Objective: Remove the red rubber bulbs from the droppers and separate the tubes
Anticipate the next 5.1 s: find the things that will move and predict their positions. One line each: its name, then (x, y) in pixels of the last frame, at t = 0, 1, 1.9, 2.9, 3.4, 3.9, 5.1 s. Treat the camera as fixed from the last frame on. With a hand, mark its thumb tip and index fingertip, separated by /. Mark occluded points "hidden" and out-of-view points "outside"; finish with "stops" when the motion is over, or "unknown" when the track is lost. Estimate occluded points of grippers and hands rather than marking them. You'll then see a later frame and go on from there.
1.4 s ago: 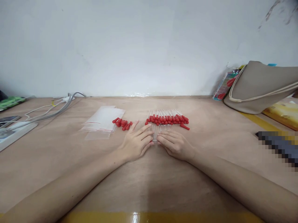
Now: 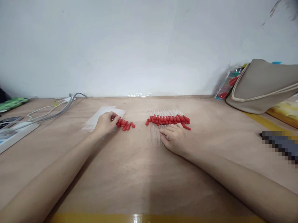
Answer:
red rubber bulb: (147, 123) (147, 121) (148, 138) (151, 142) (151, 144) hidden (113, 109)
clear dropper tube: (150, 115) (151, 115) (157, 137) (155, 141) (155, 144) (155, 142) (164, 127)
left hand: (119, 116)/(118, 118) (149, 121)/(145, 124) (144, 139)/(144, 137) (152, 141)/(150, 142) (151, 143)/(146, 146) (152, 143)/(152, 140) (116, 109)/(118, 108)
right hand: (162, 133)/(160, 134) (165, 133)/(165, 132) (160, 141)/(155, 134) (161, 142)/(155, 139) (160, 145)/(155, 142) (160, 145)/(155, 141) (168, 131)/(164, 128)

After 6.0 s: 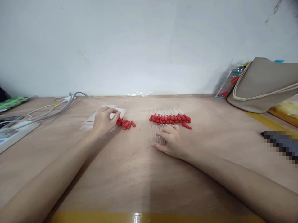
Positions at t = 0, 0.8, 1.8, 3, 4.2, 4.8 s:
red rubber bulb: (151, 120) (151, 117) (148, 140) hidden (121, 120) hidden
clear dropper tube: hidden hidden (157, 140) (155, 145) (160, 132) hidden
left hand: (119, 113)/(119, 114) (154, 115)/(154, 115) (141, 145)/(146, 141) (147, 144)/(149, 144) (128, 119)/(128, 119) (155, 115)/(151, 118)
right hand: (154, 144)/(157, 138) (166, 135)/(166, 134) (162, 141)/(156, 137) (164, 145)/(157, 143) (155, 144)/(158, 138) (154, 152)/(155, 138)

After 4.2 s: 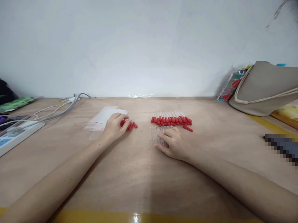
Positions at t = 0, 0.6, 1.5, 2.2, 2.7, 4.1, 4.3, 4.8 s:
red rubber bulb: (152, 121) (150, 126) (146, 135) (151, 141) (154, 145) (114, 114) (114, 114) hidden
clear dropper tube: hidden hidden (157, 133) (158, 141) (157, 144) (161, 128) (161, 128) hidden
left hand: (130, 120)/(130, 120) (157, 117)/(152, 120) (143, 137)/(141, 138) (154, 145)/(154, 136) (156, 144)/(153, 144) (120, 114)/(118, 112) (121, 113)/(119, 115) (151, 117)/(148, 118)
right hand: (156, 145)/(160, 140) (155, 153)/(157, 139) (166, 138)/(172, 121) (160, 143)/(156, 139) (162, 144)/(157, 143) (165, 131)/(164, 132) (164, 132)/(163, 134) (152, 146)/(157, 139)

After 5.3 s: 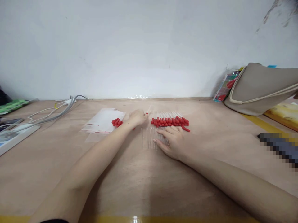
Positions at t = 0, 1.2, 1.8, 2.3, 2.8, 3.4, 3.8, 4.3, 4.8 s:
red rubber bulb: (146, 114) (151, 141) (134, 127) (121, 116) (111, 115) (111, 118) hidden hidden hidden
clear dropper tube: (151, 108) (155, 141) (155, 146) (161, 127) (160, 133) hidden hidden hidden hidden
red rubber bulb: hidden hidden hidden hidden hidden (152, 122) (152, 122) (147, 128) (141, 136)
left hand: (148, 114)/(145, 119) (151, 144)/(155, 140) (150, 147)/(152, 147) (122, 116)/(127, 115) (117, 114)/(115, 113) (117, 114)/(118, 117) (143, 123)/(141, 124) (153, 120)/(150, 123) (137, 139)/(136, 139)
right hand: (156, 140)/(157, 132) (158, 144)/(152, 141) (163, 148)/(155, 146) (168, 132)/(162, 126) (162, 136)/(159, 138) (151, 150)/(155, 142) (162, 141)/(163, 139) (166, 140)/(166, 139) (166, 140)/(167, 124)

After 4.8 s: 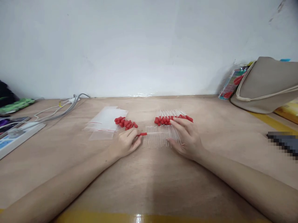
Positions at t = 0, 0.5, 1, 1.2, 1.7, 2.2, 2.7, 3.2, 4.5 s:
red rubber bulb: (143, 134) (150, 137) (154, 141) (154, 143) (129, 124) (110, 110) (112, 113) hidden hidden
clear dropper tube: (156, 133) (158, 138) (158, 140) (158, 142) (163, 132) (164, 129) hidden hidden hidden
red rubber bulb: hidden hidden hidden hidden hidden hidden hidden (156, 121) (148, 114)
left hand: (140, 137)/(139, 137) (145, 141)/(147, 139) (154, 142)/(155, 140) (154, 143)/(153, 143) (141, 133)/(143, 131) (115, 110)/(115, 107) (116, 111)/(115, 112) (150, 119)/(148, 120) (147, 117)/(148, 113)
right hand: (169, 138)/(170, 122) (163, 140)/(157, 135) (164, 143)/(157, 141) (165, 144)/(158, 142) (173, 135)/(168, 130) (165, 130)/(163, 131) (154, 142)/(161, 141) (152, 145)/(158, 140) (166, 134)/(166, 130)

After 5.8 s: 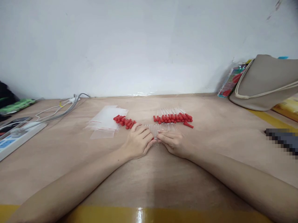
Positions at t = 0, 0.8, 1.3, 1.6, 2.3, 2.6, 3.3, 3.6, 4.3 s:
red rubber bulb: (154, 140) (126, 123) (114, 116) stops
clear dropper tube: (157, 139) (164, 132) (163, 128) hidden hidden hidden hidden hidden hidden
clear dropper with red bulb: hidden hidden hidden hidden (155, 115) (155, 114) (146, 104) (154, 132) (155, 138)
left hand: (155, 140)/(152, 140) (127, 118)/(126, 123) (118, 111)/(115, 114) (142, 125)/(142, 121) (152, 138)/(154, 126) (155, 115)/(153, 119) (146, 110)/(145, 112) (144, 135)/(147, 133) (152, 141)/(155, 137)
right hand: (161, 140)/(155, 139) (169, 133)/(166, 129) (164, 129)/(162, 130) (158, 136)/(159, 134) (157, 143)/(161, 138) (163, 141)/(164, 140) (166, 135)/(167, 137) (165, 136)/(165, 122) (161, 141)/(156, 137)

